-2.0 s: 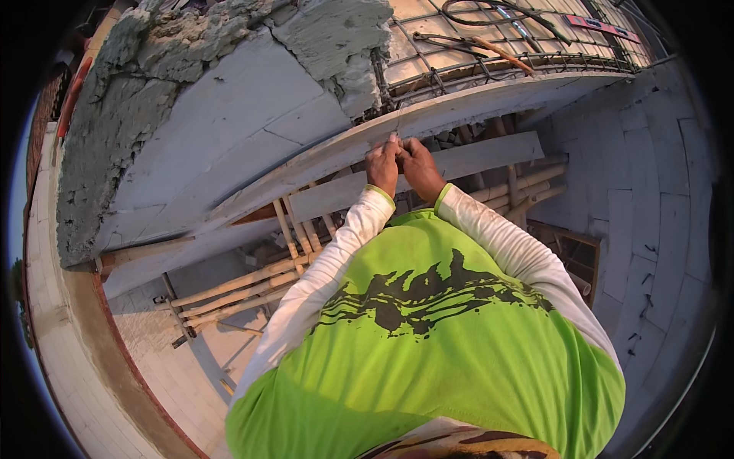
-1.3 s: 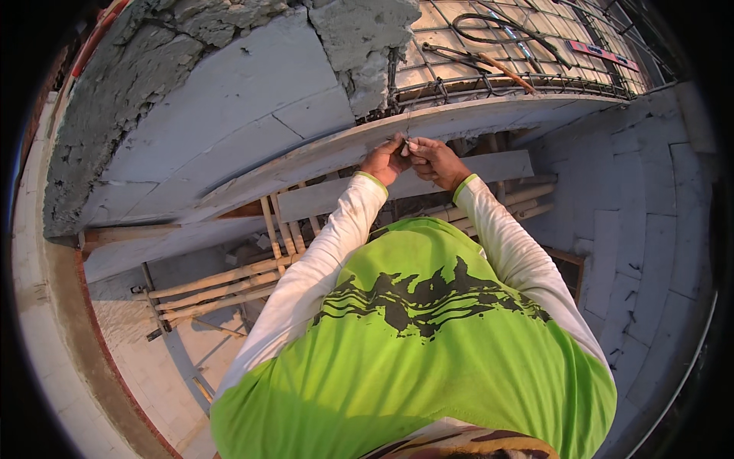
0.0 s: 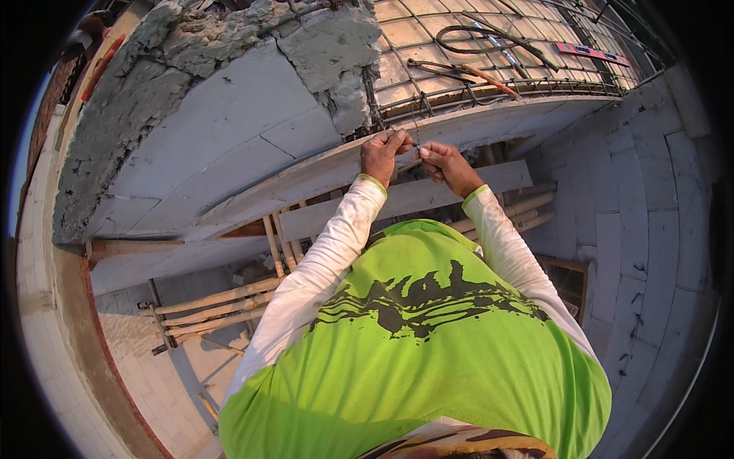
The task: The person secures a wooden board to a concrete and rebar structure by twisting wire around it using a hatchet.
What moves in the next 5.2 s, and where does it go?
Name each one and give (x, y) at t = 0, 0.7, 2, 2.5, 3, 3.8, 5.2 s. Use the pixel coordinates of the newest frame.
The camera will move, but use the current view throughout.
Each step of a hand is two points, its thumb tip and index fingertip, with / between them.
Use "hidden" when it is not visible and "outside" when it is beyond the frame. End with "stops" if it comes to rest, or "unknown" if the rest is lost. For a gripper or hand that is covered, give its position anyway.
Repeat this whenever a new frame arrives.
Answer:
thin dark tie wire: (416, 131) (426, 131) (384, 142) (406, 173) (383, 150) (372, 151) (371, 145)
steel nail: (416, 146) (423, 148) (383, 169) (408, 186) (394, 161) hidden hidden
left hand: (402, 132)/(407, 137) (391, 128)/(404, 132) (380, 156)/(381, 157) (407, 190)/(402, 183) (391, 165)/(391, 160) (361, 151)/(370, 151) (366, 147)/(364, 152)
right hand: (424, 150)/(419, 159) (431, 146)/(425, 157) (388, 177)/(380, 174) (418, 184)/(414, 182) (409, 160)/(404, 149) (378, 160)/(384, 155) (386, 144)/(382, 140)

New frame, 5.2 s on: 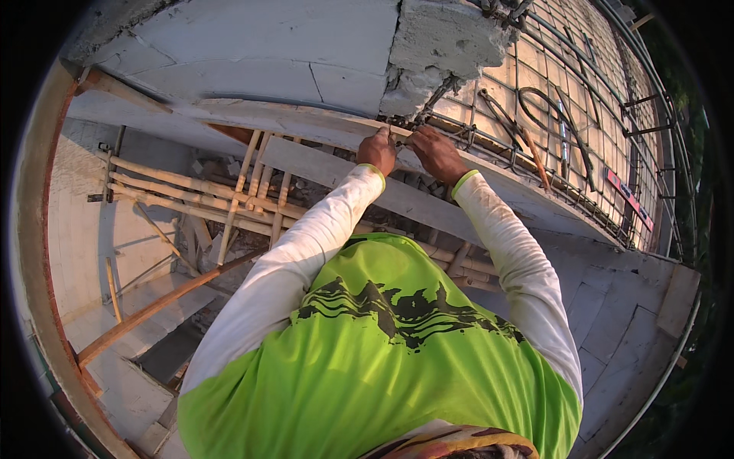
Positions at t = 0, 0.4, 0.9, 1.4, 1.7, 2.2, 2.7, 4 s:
thin dark tie wire: (399, 138) (395, 141) (405, 145) (409, 151) (407, 151) (406, 150) (424, 157) (439, 168)
left hand: (392, 136)/(387, 138) (393, 140)/(387, 142) (403, 154)/(398, 154) (401, 144)/(398, 146) (406, 146)/(402, 148) (405, 161)/(403, 162) (409, 149)/(410, 150) (434, 184)/(432, 190)
right hand: (413, 148)/(412, 142) (403, 151)/(401, 152) (414, 147)/(414, 144) (414, 161)/(416, 163) (422, 165)/(421, 162) (418, 156)/(418, 161) (429, 172)/(429, 161) (427, 197)/(426, 198)

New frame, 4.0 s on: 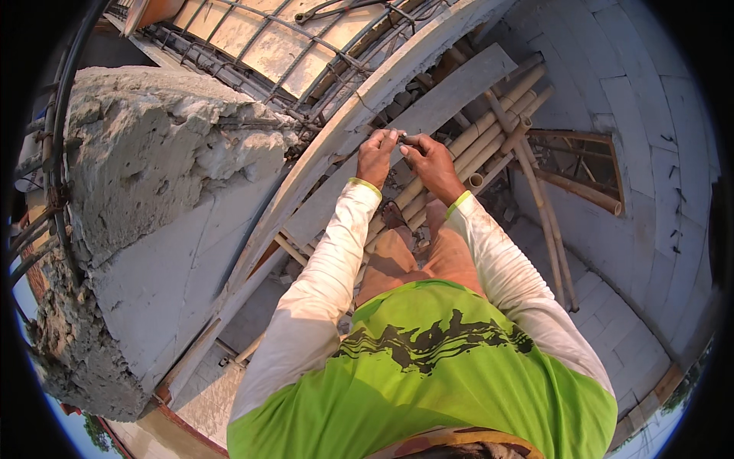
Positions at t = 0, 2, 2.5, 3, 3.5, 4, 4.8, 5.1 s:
thin dark tie wire: (376, 116) (372, 109) (372, 106) (373, 104) (373, 104) (376, 100) (367, 110) (363, 104)
steel nail: (407, 139) hidden (407, 143) (398, 142) (405, 145) (415, 143) (397, 114) (395, 123)
left hand: (393, 132)/(400, 134) (387, 130)/(392, 135) (398, 126)/(404, 131) (395, 126)/(401, 129) (399, 130)/(400, 136) (400, 122)/(405, 118) (390, 133)/(389, 131) (396, 130)/(396, 133)
right hand: (403, 149)/(405, 147) (394, 138)/(390, 129) (415, 152)/(412, 140) (404, 143)/(409, 124) (407, 149)/(407, 118) (418, 133)/(406, 111) (397, 119)/(394, 134) (406, 138)/(408, 120)

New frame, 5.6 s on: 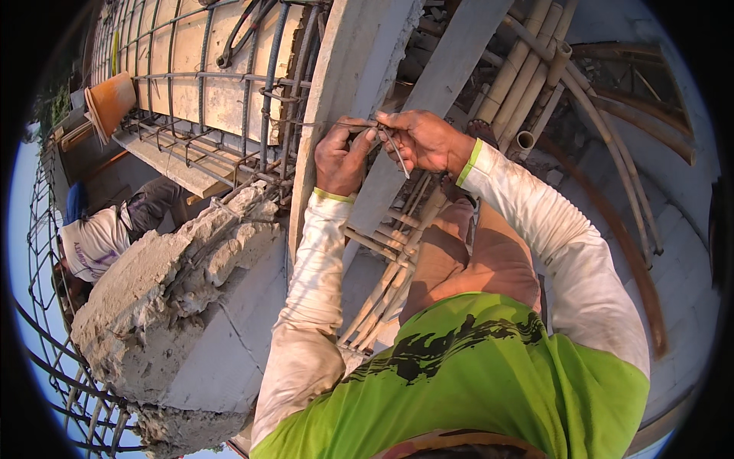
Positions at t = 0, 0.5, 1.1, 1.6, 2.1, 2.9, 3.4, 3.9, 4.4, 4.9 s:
thin dark tie wire: (323, 124) (320, 130) (315, 128) (314, 141) (271, 145) (353, 129) (324, 126) (316, 130) (324, 125) (337, 130)
steel nail: (397, 155) (399, 109) (357, 110) (379, 90) (288, 76) (429, 122) (370, 120) (347, 118) (358, 119) (371, 115)
left hand: (372, 131)/(372, 126) (367, 133)/(359, 130) (365, 126)/(361, 125) (322, 140)/(258, 131) (334, 116)/(280, 107) (329, 124)/(281, 112) (313, 136)/(270, 124) (351, 165)/(358, 156) (346, 132)/(351, 120) (360, 114)/(367, 103)
right hand: (383, 113)/(381, 135) (381, 119)/(367, 129) (361, 110)/(354, 121) (377, 92)/(370, 121) (290, 66)/(293, 108) (431, 112)/(416, 135) (372, 116)/(377, 124) (348, 119)/(353, 125) (358, 114)/(352, 122) (363, 105)/(363, 112)

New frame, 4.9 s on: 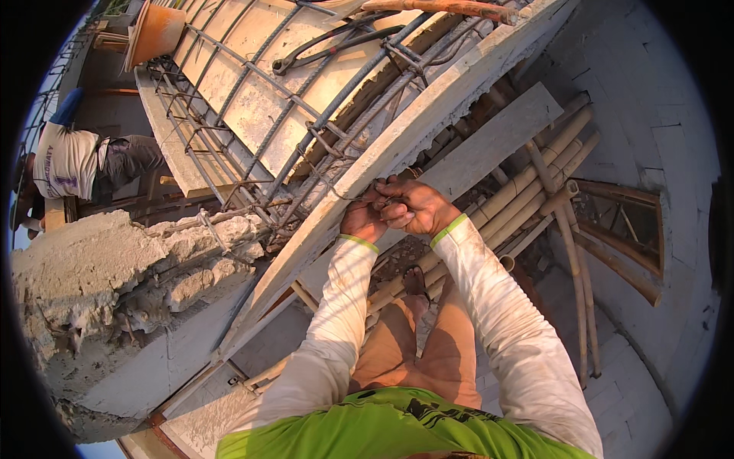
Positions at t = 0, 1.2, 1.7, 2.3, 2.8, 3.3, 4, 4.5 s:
hatchet with wooden handle: (424, 6) (514, 83) (412, 160) (396, 177) (404, 172) (407, 182) (419, 179) (318, 172)
thin dark tie wire: (343, 195) (357, 154) (377, 137) (375, 152) (383, 147) (377, 156) (372, 152) (370, 166)
steel nail: (382, 195) (379, 177) (394, 177) (392, 178) (403, 174) (391, 183) (388, 183) (389, 168)
left hand: (371, 188)/(381, 180) (372, 180)/(377, 179) (374, 168)/(383, 170) (379, 172)/(390, 171) (389, 168)/(401, 169) (377, 178)/(387, 181) (376, 180)/(393, 179) (375, 165)/(394, 170)
right hand: (382, 183)/(379, 190) (481, 151)/(489, 133) (395, 190)/(402, 176) (395, 190)/(396, 178) (406, 183)/(408, 171) (396, 191)/(397, 178) (394, 192)/(395, 180) (344, 183)/(354, 171)

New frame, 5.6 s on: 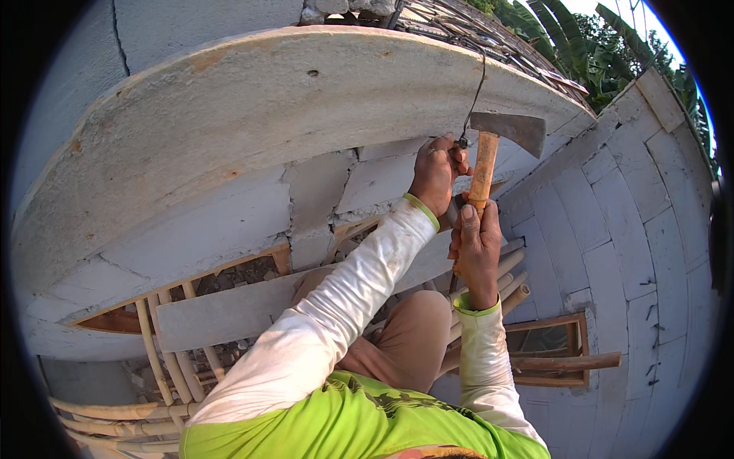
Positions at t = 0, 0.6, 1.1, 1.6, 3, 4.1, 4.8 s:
hatchet with wooden handle: (486, 158) (496, 171) (493, 178) (481, 176) (478, 167) (476, 170) (481, 164)
thin dark tie wire: (477, 94) (486, 98) (481, 98) (473, 97) (453, 90) (454, 91) (444, 87)
steel nail: (461, 143) (467, 147) (464, 145) (457, 144) (448, 137) (445, 136) (436, 131)
left hand: (447, 133)/(456, 148) (454, 137)/(460, 151) (453, 137)/(460, 149) (444, 134)/(450, 146) (434, 132)/(447, 138) (432, 130)/(437, 142) (414, 153)/(411, 151)
right hand: (469, 206)/(464, 201) (476, 220)/(472, 211) (472, 224)/(474, 215) (462, 225)/(463, 218) (466, 222)/(476, 218) (467, 226)/(476, 219) (459, 211)/(460, 211)

